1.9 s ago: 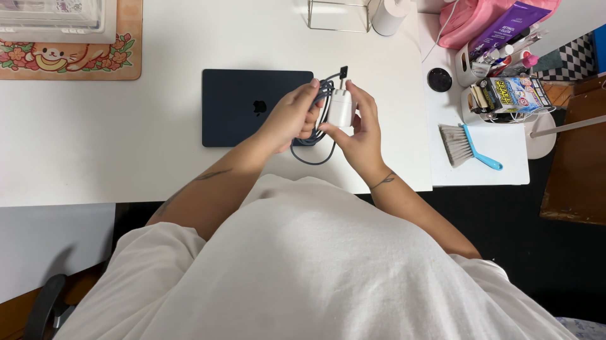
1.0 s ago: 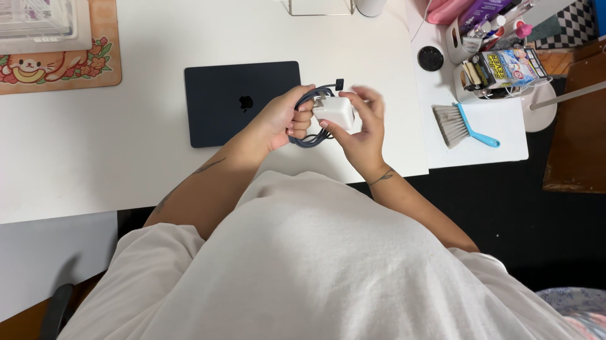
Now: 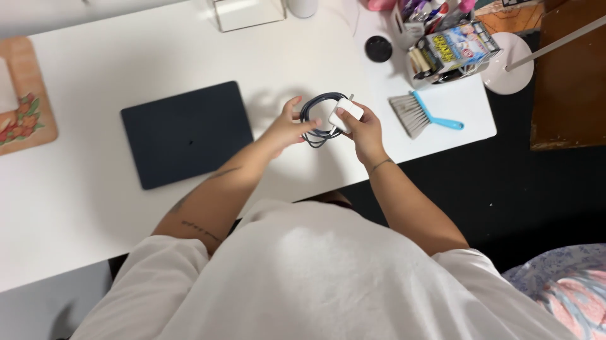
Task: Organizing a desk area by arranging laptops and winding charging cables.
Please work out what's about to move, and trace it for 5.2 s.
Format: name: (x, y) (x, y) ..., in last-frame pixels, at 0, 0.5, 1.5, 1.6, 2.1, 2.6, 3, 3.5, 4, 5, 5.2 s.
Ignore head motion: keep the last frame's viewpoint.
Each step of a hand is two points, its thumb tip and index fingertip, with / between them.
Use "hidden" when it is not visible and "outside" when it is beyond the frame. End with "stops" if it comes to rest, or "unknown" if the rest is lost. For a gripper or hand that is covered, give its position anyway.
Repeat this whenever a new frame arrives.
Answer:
white power adapter with dark blue cable: (332, 116) (345, 87) (334, 51) (334, 51) (330, 47) (282, 162) stops
left hand: (320, 121)/(298, 99) (343, 106)/(323, 82) (335, 79)/(313, 48) (334, 80)/(313, 50) (336, 73)/(311, 44) (298, 79)/(283, 68) (186, 221)/(169, 213) outside outside outside outside
right hand: (339, 111)/(343, 104) (355, 84)/(354, 81) (339, 57)/(345, 52) (340, 56)/(349, 50) (353, 58)/(346, 56) (303, 81)/(298, 73) (193, 202)/(183, 194) outside outside outside outside

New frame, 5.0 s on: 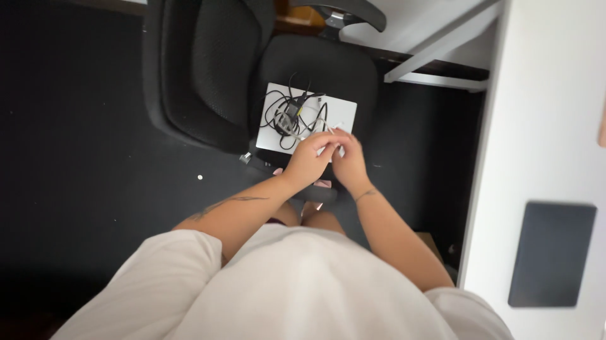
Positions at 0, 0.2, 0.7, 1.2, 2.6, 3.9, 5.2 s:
small black charger with beige cable: (337, 147) (327, 160) (441, 257) (526, 294) outside outside outside
left hand: (334, 142)/(343, 137) (319, 151)/(329, 140) (388, 246)/(377, 232) (323, 203)/(323, 199) outside outside outside
right hand: (333, 147)/(333, 128) (335, 146)/(329, 141) (550, 257)/(491, 222) outside outside outside outside

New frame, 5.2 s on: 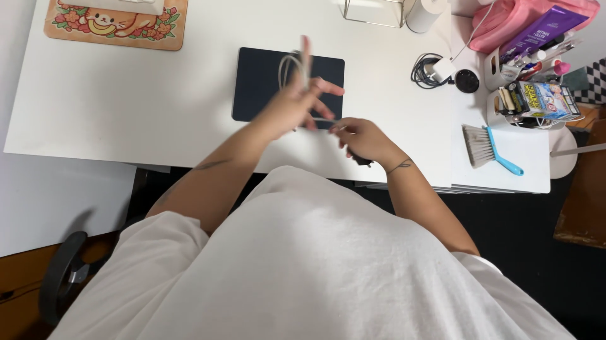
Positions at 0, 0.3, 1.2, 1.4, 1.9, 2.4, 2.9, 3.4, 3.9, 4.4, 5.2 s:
small black charger with beige cable: (327, 115) (341, 116) (394, 117) (417, 117) (441, 100) (431, 100) (428, 98) (433, 107) stops
left hand: (323, 75)/(300, 38) (340, 108)/(341, 106) (397, 80)/(407, 95) (416, 92)/(420, 99) (435, 79)/(437, 79) (427, 86)/(423, 83) (430, 86)/(426, 81) (428, 74)/(423, 76) (409, 84)/(407, 82) (312, 158)/(303, 151) (193, 285)/(191, 279)
right hand: (342, 128)/(335, 130) (349, 126)/(342, 131) (424, 102)/(409, 103) (448, 100)/(434, 104) (484, 92)/(467, 92) (451, 97)/(460, 84) (445, 88)/(452, 84) (456, 89)/(457, 87) (465, 101)/(477, 84) (328, 155)/(322, 134) (207, 252)/(201, 250)

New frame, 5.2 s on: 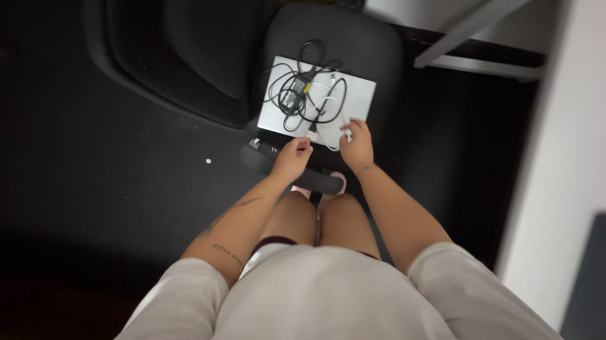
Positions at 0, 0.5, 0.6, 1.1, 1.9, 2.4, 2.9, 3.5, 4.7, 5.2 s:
white charging cable: (330, 111) (336, 84) (336, 81) (331, 89) (419, 241) (424, 241) (513, 330) outside outside outside
left hand: (310, 148)/(309, 140) (303, 141)/(303, 133) (303, 138)/(299, 125) (337, 118)/(324, 87) (420, 270)/(418, 267) (390, 312)/(425, 264) (503, 333)/(486, 327) outside outside outside
right hand: (345, 137)/(343, 129) (338, 95)/(338, 78) (341, 95)/(337, 76) (358, 124)/(349, 102) (402, 244)/(393, 227) (453, 256)/(439, 253) (540, 339)/(535, 338) outside outside outside

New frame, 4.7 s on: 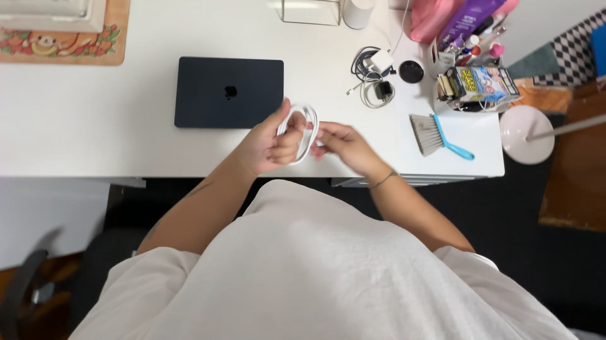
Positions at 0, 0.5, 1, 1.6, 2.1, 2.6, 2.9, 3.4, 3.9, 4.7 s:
white charging cable: (299, 132) (292, 108) (308, 99) (351, 80) (370, 80) (374, 84) (382, 92) (382, 95) (374, 107) (362, 94)
left hand: (282, 101)/(298, 130) (271, 81)/(283, 106) (302, 80)/(305, 92) (341, 81)/(351, 77) (356, 85)/(358, 81) (358, 89)/(359, 82) (370, 97)/(369, 91) (371, 100)/(367, 93) (364, 116)/(360, 106) (360, 103)/(351, 92)
right hand: (320, 134)/(306, 130) (316, 114)/(304, 107) (322, 106)/(309, 103) (357, 88)/(349, 86) (376, 89)/(372, 88) (384, 94)/(380, 91) (377, 103)/(379, 99) (381, 104)/(379, 100) (378, 112)/(372, 113) (372, 96)/(373, 97)

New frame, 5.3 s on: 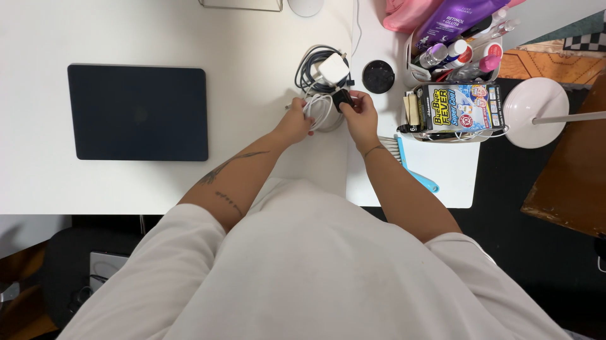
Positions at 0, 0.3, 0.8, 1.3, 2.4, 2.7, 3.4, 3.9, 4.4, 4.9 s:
small black charger with beige cable: (340, 100) (339, 100) (327, 112) (330, 111) (330, 111) hidden hidden hidden hidden hidden
black laptop power brick with black cord: (83, 298) (83, 298) (83, 298) (83, 298) (83, 298) (83, 298) (69, 279) (39, 297) (55, 306) outside
left hand: (313, 117)/(305, 106) (314, 115)/(312, 104) (316, 121)/(313, 102) (291, 124)/(286, 107) (119, 333)/(119, 325) (109, 335)/(110, 328) (65, 336)/(67, 327) (83, 287)/(57, 288) (84, 298)/(77, 295) outside
right hand: (342, 104)/(349, 93) (342, 106)/(348, 92) (327, 123)/(334, 108) (333, 123)/(352, 96) (86, 337)/(93, 324) (106, 316)/(114, 310) (110, 268)/(122, 262) (98, 269)/(94, 263) (107, 292)/(106, 287) outside

